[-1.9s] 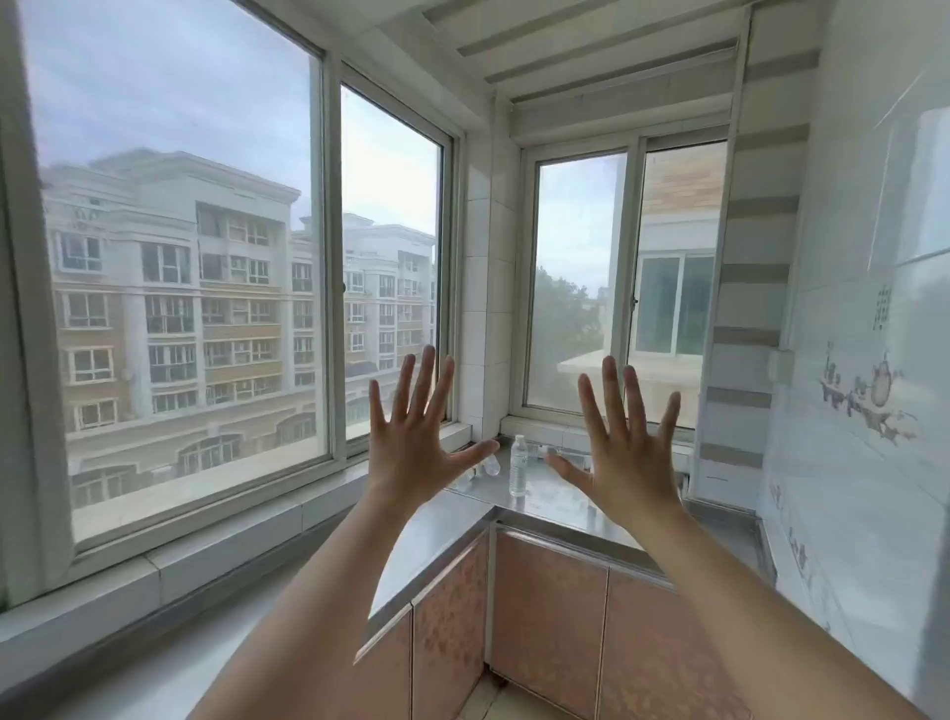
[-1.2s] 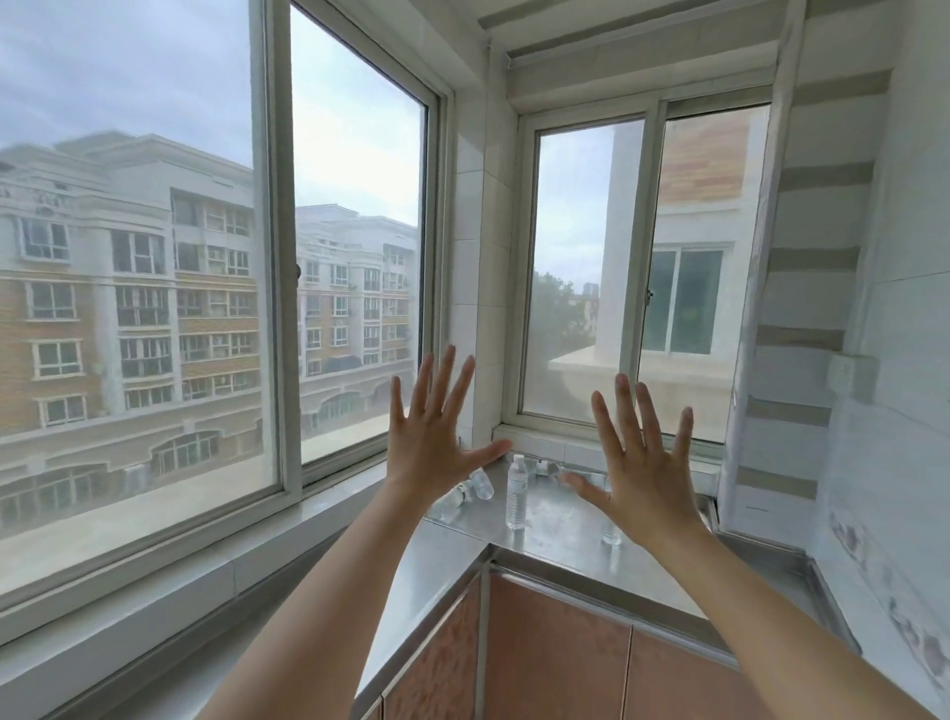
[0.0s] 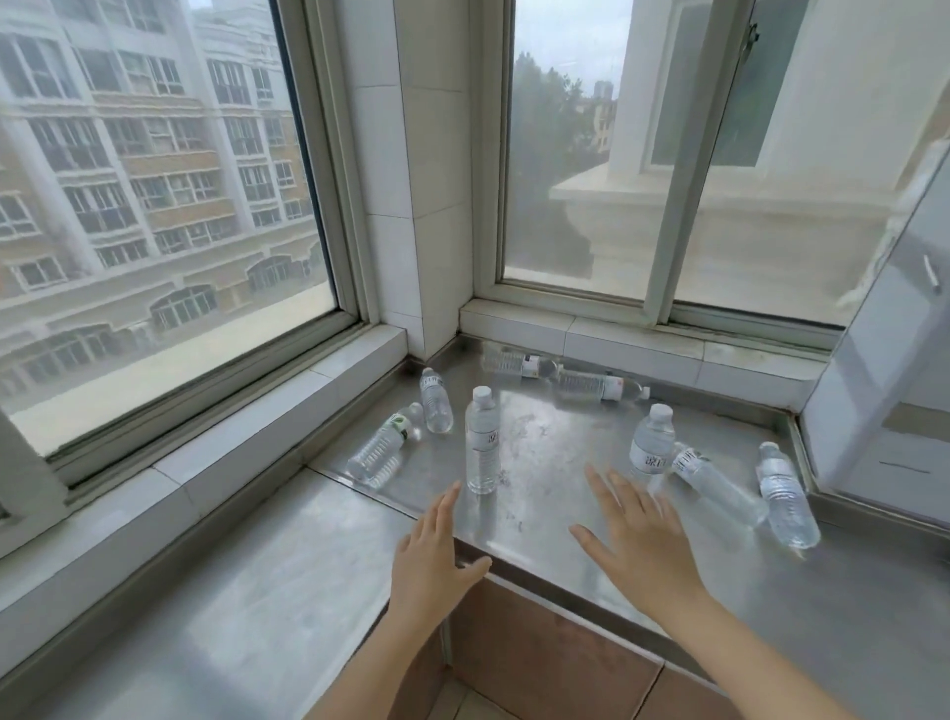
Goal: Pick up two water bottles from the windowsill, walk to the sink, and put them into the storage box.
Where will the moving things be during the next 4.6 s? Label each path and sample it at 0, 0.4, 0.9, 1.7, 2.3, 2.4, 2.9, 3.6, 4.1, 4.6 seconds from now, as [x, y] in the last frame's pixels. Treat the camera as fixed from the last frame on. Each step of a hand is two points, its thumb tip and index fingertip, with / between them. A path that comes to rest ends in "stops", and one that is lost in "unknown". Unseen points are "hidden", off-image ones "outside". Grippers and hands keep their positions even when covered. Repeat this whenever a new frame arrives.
clear water bottle with white label: [482, 442] [482, 442] [519, 435] [570, 424] [621, 404] [635, 411] [794, 583] hidden hidden hidden
clear water bottle with white label: [650, 451] [650, 451] [650, 451] [642, 458] [726, 461] [743, 472] outside hidden hidden hidden
left hand: [495, 553]/[455, 478] [497, 464]/[458, 419] [538, 440]/[507, 406] [592, 427]/[560, 396] [638, 411]/[616, 371] [651, 417]/[633, 376] [812, 615]/[849, 527] unknown
right hand: [584, 524]/[593, 463] [599, 485]/[633, 431] [635, 486]/[684, 435] [631, 465]/[660, 422] [694, 457]/[765, 422] [709, 463]/[789, 435] [863, 706]/outside unknown

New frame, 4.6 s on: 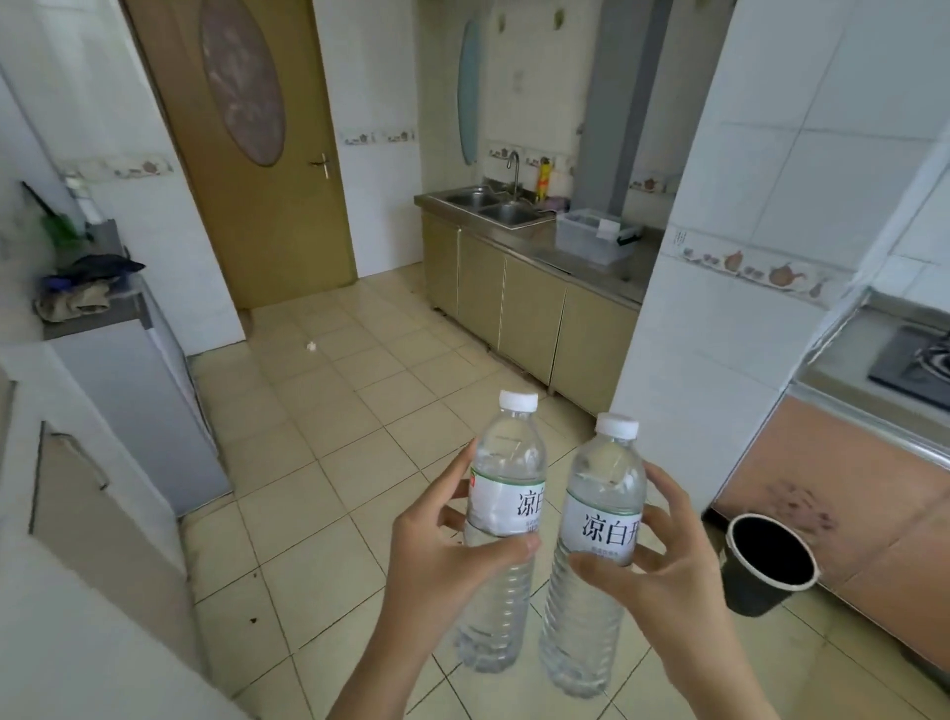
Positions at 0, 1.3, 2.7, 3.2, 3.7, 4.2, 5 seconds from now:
clear water bottle with white label: [502, 531] [478, 239] [586, 183] [616, 197] [619, 223] stops
clear water bottle with white label: [595, 554] [511, 253] [606, 199] [629, 208] [631, 212] [633, 216] [627, 220]
left hand: [537, 551]/[482, 442] [489, 246]/[476, 216] [590, 190]/[587, 171] [620, 201]/[617, 190] [621, 229]/[619, 215] [623, 224]/[620, 215] [598, 205]/[600, 197]
right hand: [570, 570]/[629, 466] [502, 260]/[523, 225] [598, 200]/[618, 181] [618, 209]/[638, 194] unknown

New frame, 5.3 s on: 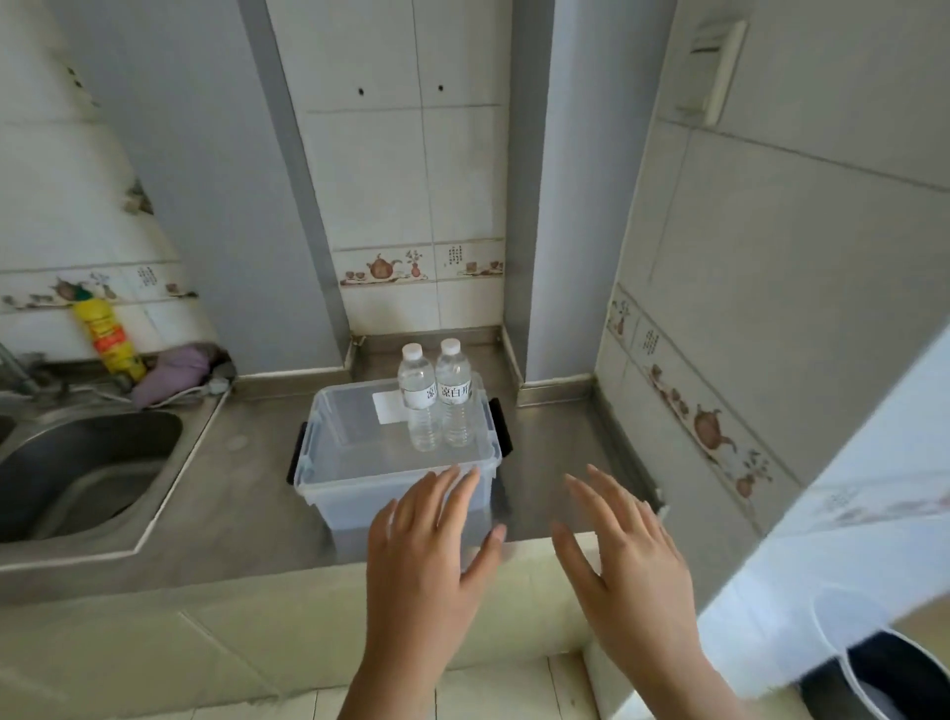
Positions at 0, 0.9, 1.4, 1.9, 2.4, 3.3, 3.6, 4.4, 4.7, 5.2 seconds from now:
left hand: [495, 529]/[471, 481] outside unknown
right hand: [558, 532]/[569, 490] outside unknown

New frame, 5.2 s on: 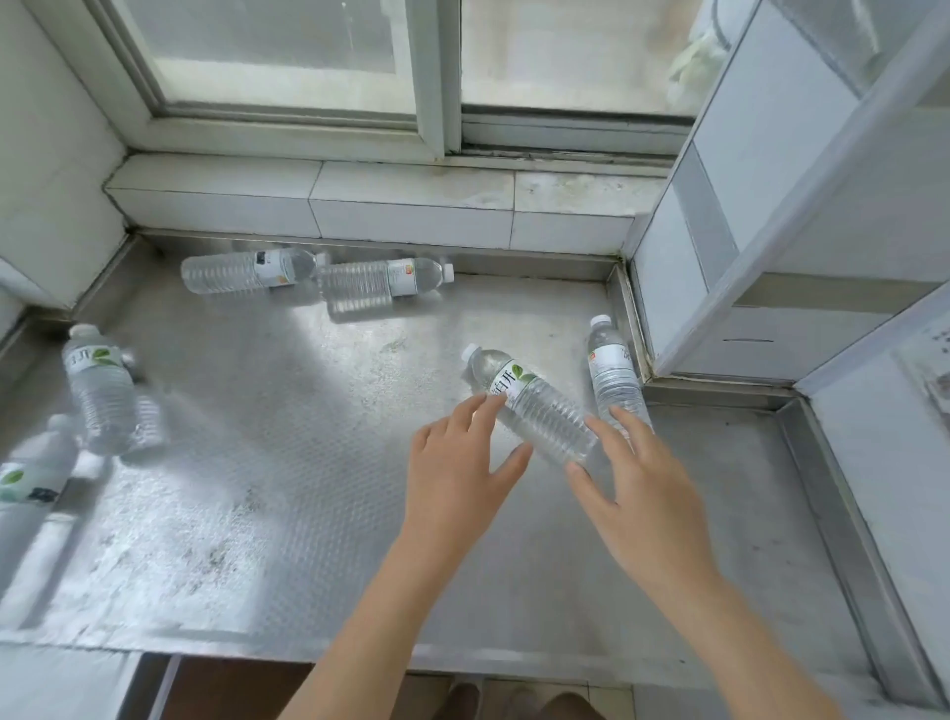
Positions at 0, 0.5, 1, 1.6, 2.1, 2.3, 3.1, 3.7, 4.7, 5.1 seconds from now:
clear water bottle with green leaf label: [531, 404] [531, 404] [532, 389] [527, 395] [521, 390] [527, 392] [581, 431] [854, 716] hidden hidden
clear water bottle with white label: [616, 380] [616, 380] [606, 391] [596, 398] [608, 403] [626, 399] [715, 524] outside hidden hidden
left hand: [525, 440]/[500, 390] [558, 387]/[489, 357] [556, 392]/[520, 338] [554, 400]/[517, 355] [552, 398]/[507, 344] [562, 403]/[511, 342] [625, 482]/[590, 350] outside/[949, 645] unknown
right hand: [575, 469]/[588, 423] [595, 406]/[609, 365] [596, 393]/[612, 346] [576, 398]/[600, 343] [590, 400]/[621, 336] [609, 399]/[645, 322] [665, 538]/[865, 430] outside unknown

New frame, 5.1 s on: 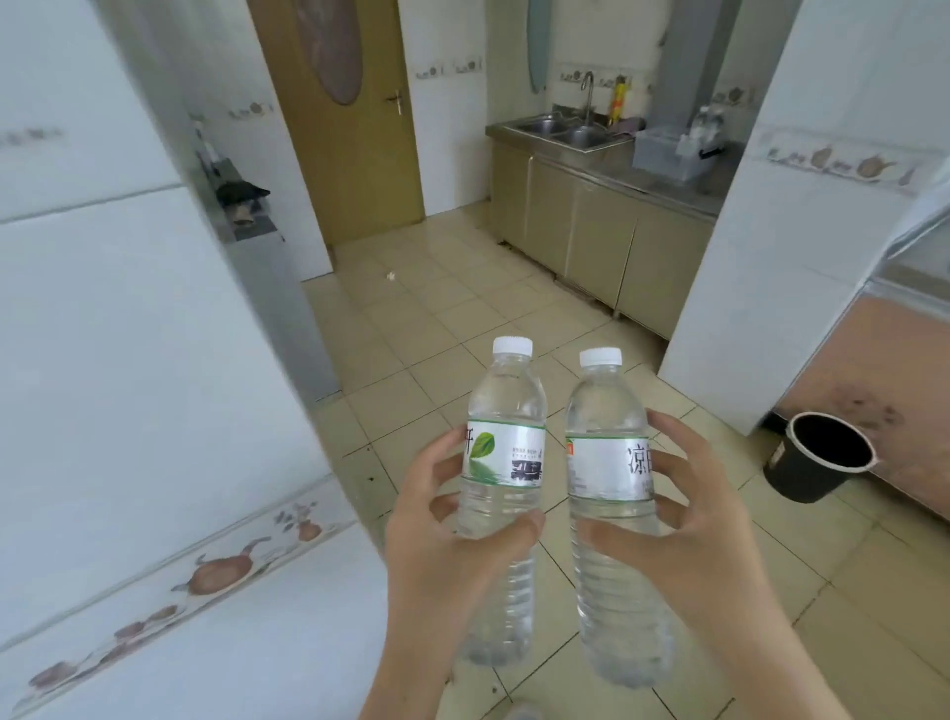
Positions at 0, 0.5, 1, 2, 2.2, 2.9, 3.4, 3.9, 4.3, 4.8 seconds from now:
clear water bottle with green leaf label: [502, 502] [583, 301] [640, 213] [625, 128] [636, 121] [679, 100] [699, 92] [699, 119] [694, 133] [694, 128]
clear water bottle with white label: [615, 517] [663, 330] [697, 222] [658, 132] [664, 128] [703, 106] [713, 102] [715, 106] [710, 130] [708, 128]
left hand: [544, 534]/[478, 432] [609, 325]/[578, 263] [657, 227]/[635, 186] [633, 137]/[622, 113] [645, 127]/[633, 108] [686, 108]/[677, 89] [705, 97]/[699, 83] [700, 128]/[699, 112] [695, 139]/[695, 127] [698, 134]/[698, 121]
right hand: [580, 541]/[646, 415] [633, 347]/[695, 271] [677, 235]/[720, 180] [647, 143]/[675, 107] [653, 138]/[679, 105] [693, 111]/[717, 91] [701, 107]/[729, 88] [706, 110]/[711, 106] [695, 137]/[716, 124] [697, 132]/[715, 124]

